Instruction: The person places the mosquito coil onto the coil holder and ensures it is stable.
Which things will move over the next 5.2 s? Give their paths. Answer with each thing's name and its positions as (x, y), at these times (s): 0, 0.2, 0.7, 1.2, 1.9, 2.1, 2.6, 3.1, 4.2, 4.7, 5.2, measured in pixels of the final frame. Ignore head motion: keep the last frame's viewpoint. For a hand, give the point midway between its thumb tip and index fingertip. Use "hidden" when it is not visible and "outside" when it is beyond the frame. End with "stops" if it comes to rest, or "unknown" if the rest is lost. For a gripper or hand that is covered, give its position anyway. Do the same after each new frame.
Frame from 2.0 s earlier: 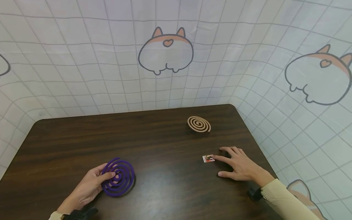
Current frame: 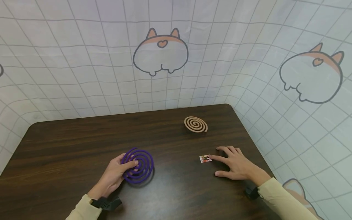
purple mosquito coil: (137, 166) (139, 166) (145, 165) (150, 163) (161, 160) (164, 160) (168, 158) (174, 157) (186, 152) (190, 153) (195, 154)
left hand: (138, 157) (140, 157) (145, 156) (151, 155) (161, 152) (163, 151) (168, 151) (175, 149) (185, 145) (189, 145) (193, 146)

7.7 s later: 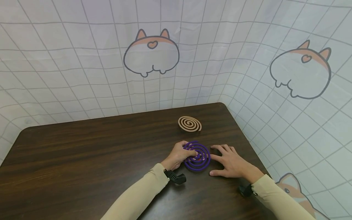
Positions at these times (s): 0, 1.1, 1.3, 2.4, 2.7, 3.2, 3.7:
left hand: (195, 148) (194, 149) (194, 149) (191, 147) (190, 147) (186, 147) unknown

